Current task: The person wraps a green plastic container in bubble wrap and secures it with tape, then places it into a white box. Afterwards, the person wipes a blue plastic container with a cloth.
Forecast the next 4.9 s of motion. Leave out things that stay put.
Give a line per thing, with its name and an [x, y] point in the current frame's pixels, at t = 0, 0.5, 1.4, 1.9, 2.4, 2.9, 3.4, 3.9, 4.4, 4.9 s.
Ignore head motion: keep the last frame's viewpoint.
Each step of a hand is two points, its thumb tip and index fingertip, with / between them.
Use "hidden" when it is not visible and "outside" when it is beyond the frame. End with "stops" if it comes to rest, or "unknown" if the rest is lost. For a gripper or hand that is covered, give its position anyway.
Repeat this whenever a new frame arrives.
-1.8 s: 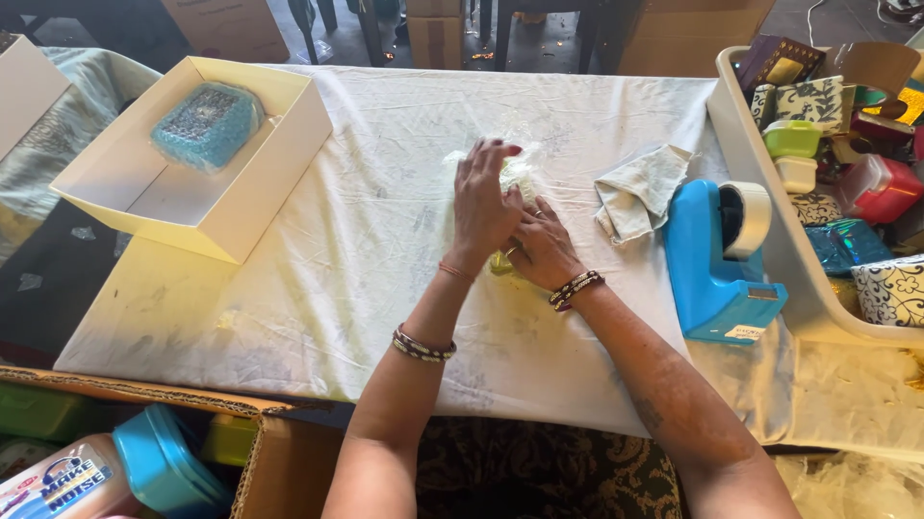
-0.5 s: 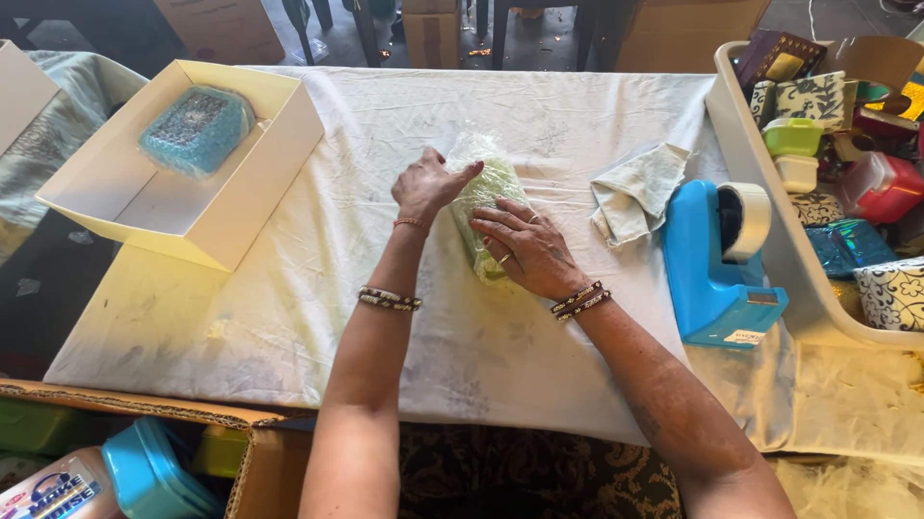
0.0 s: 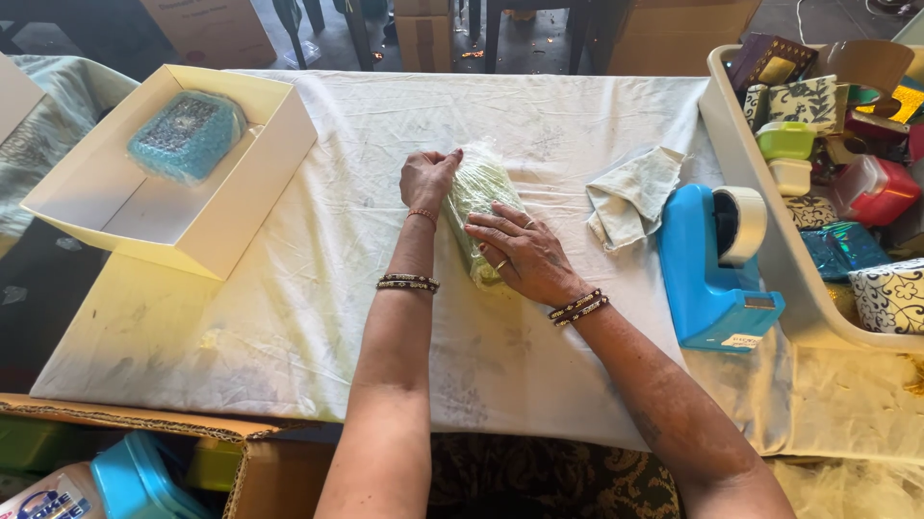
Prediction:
green plastic container in bubble wrap: [487, 215] [492, 210] [492, 212] [490, 212] [493, 215] [494, 211] [493, 211] [495, 214] [497, 205] [522, 192]
left hand: [461, 151]/[451, 167] [454, 136]/[451, 115] [500, 219]/[509, 199] [472, 258]/[472, 260] [484, 271]/[526, 220] [499, 267]/[509, 224] [480, 262]/[481, 258] [459, 273]/[493, 236] [484, 265]/[492, 217] [489, 200]/[486, 163]
right hand: [485, 249]/[469, 229] [488, 246]/[474, 227] [530, 242]/[513, 227] [527, 240]/[514, 229] [526, 245]/[519, 226] [525, 240]/[513, 228] [528, 241]/[515, 228] [528, 242]/[513, 230] [562, 224]/[530, 216] [568, 225]/[550, 162]

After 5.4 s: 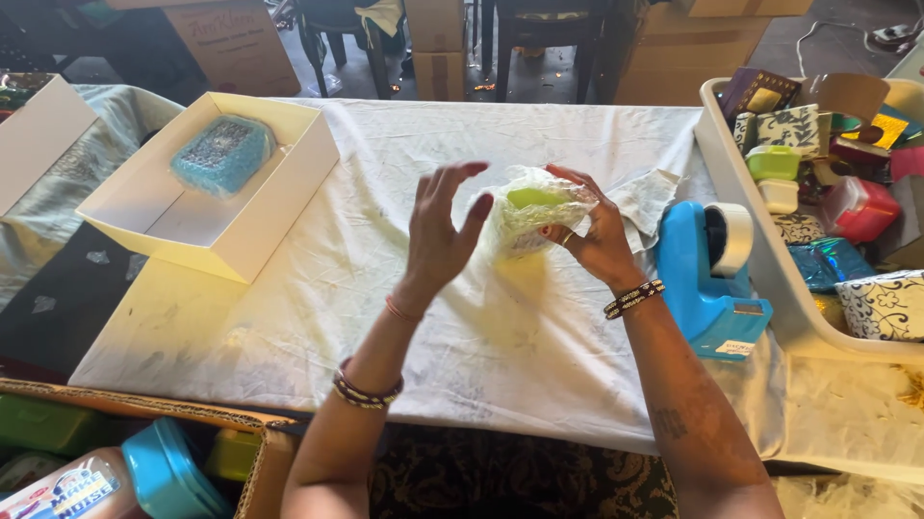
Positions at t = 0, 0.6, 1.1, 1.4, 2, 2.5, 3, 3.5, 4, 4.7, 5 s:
green plastic container in bubble wrap: [537, 209] [531, 214] [531, 208] [532, 209] [532, 217] [532, 215] [526, 218] [521, 215] [505, 207] stops
strip of clear tape: hidden hidden hidden hidden hidden hidden hidden hidden hidden [737, 271] [720, 251]
left hand: [486, 198]/[472, 168] [504, 197]/[501, 194] [532, 239]/[505, 168] [528, 216]/[523, 208] [528, 209]/[511, 193] [525, 210]/[523, 163] [515, 207]/[524, 194] [528, 198]/[528, 198] [502, 194]/[499, 186] [498, 197]/[495, 188] [497, 201]/[494, 191]
right hand: [535, 234]/[545, 176] [535, 233]/[539, 186] [534, 235]/[537, 187] [535, 233]/[534, 188] [552, 201]/[540, 186] [549, 206]/[537, 198] [561, 201]/[530, 196] [537, 210]/[534, 199] [579, 195]/[572, 186] [756, 252]/[775, 274] [719, 266]/[735, 286]

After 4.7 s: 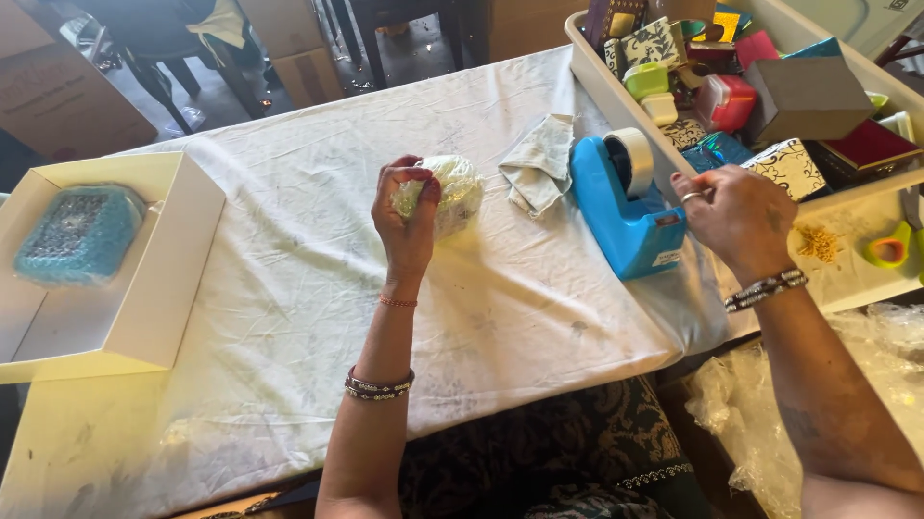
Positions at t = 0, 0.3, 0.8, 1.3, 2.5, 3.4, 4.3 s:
strip of clear tape: [666, 190] [645, 176] [676, 178] [680, 258] [671, 266] [451, 175] [464, 180]
left hand: [434, 185]/[430, 177] [435, 189]/[430, 180] [440, 190]/[436, 181] [446, 188]/[442, 180] [449, 188]/[444, 176] [459, 192]/[444, 174] [456, 190]/[450, 168]
right hand: [678, 169]/[696, 183] [648, 190]/[664, 204] [698, 183]/[691, 189] [704, 238]/[708, 251] [718, 246]/[709, 251] [453, 159]/[478, 190] [467, 181]/[486, 205]

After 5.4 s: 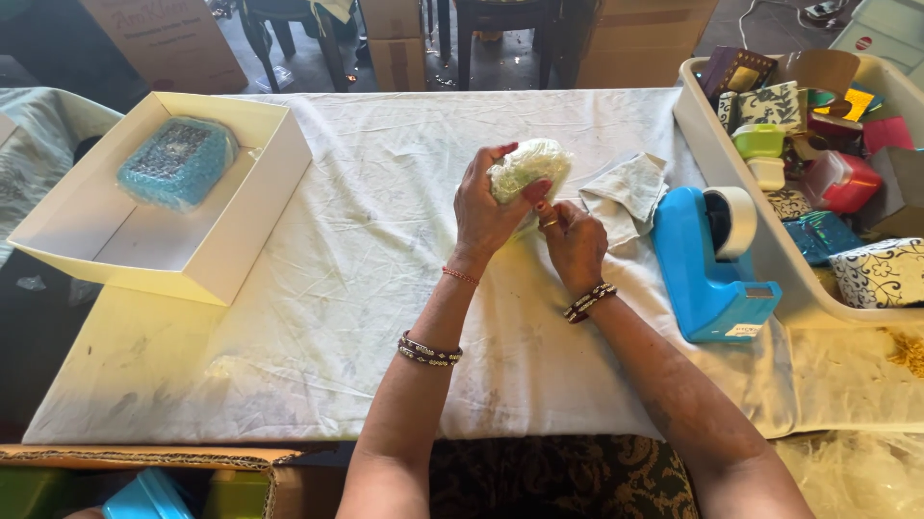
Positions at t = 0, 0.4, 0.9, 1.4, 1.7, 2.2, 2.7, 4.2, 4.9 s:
green plastic container in bubble wrap: [528, 179] [495, 181] [483, 172] [520, 162] [554, 154] [550, 192] [533, 183] [541, 219] [552, 207]
left hand: [546, 180]/[511, 151] [508, 170]/[473, 146] [417, 171]/[433, 159] [440, 174]/[464, 161] [499, 200]/[471, 162] [547, 225]/[528, 163] [504, 215]/[495, 179] [529, 212]/[537, 203] [561, 205]/[569, 188]
right hand: [540, 202]/[550, 223] [557, 200]/[562, 210] [542, 207]/[546, 189] [549, 202]/[534, 209] [589, 191]/[595, 171] [579, 219]/[582, 168] [606, 184]/[619, 157] [540, 233]/[558, 180] [540, 233]/[556, 198]

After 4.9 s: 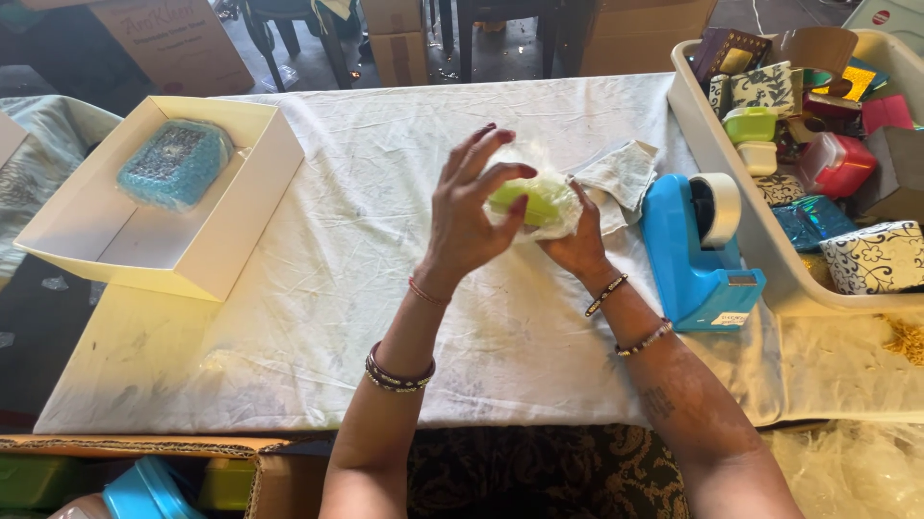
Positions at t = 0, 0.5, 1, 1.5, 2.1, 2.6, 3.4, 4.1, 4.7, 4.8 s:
green plastic container in bubble wrap: [528, 198] [525, 214] [519, 214] [519, 219] [530, 199] [532, 199] [523, 196] [532, 202] stops
left hand: [526, 195]/[530, 178] [532, 210]/[528, 213] [511, 207]/[507, 184] [502, 211]/[496, 209] [515, 234]/[491, 173] [497, 224]/[497, 221] [518, 210]/[509, 176] [515, 200]/[520, 180] [530, 201]/[512, 168] [534, 204]/[526, 172]
right hand: [518, 224]/[533, 188] [521, 231]/[538, 183] [511, 236]/[535, 187] [511, 236]/[529, 191] [516, 237]/[525, 196] [516, 246]/[523, 198] [540, 225]/[536, 174] [557, 194]/[561, 161] [548, 197]/[548, 173] [547, 200]/[547, 177]

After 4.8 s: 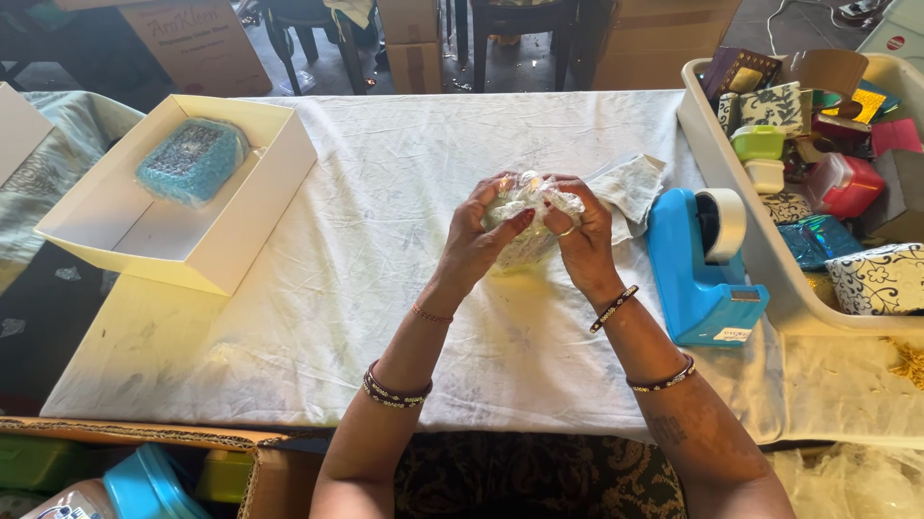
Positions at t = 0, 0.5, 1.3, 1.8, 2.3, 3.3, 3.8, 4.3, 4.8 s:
green plastic container in bubble wrap: [527, 219] [529, 222] [530, 222] [519, 218] [488, 206] [417, 215] [451, 202] [484, 209] [483, 210]
left hand: [532, 216]/[526, 185] [522, 199]/[519, 188] [533, 216]/[537, 201] [520, 205]/[523, 184] [468, 181]/[465, 160] [382, 176]/[403, 158] [400, 174]/[397, 159] [470, 195]/[470, 172] [471, 196]/[469, 174]
right hand: [545, 213]/[546, 190] [574, 199]/[546, 160] [546, 199]/[544, 187] [533, 207]/[530, 189] [542, 202]/[550, 188] [526, 213]/[522, 201] [539, 208]/[531, 198] [547, 204]/[552, 183] [628, 208]/[623, 199]

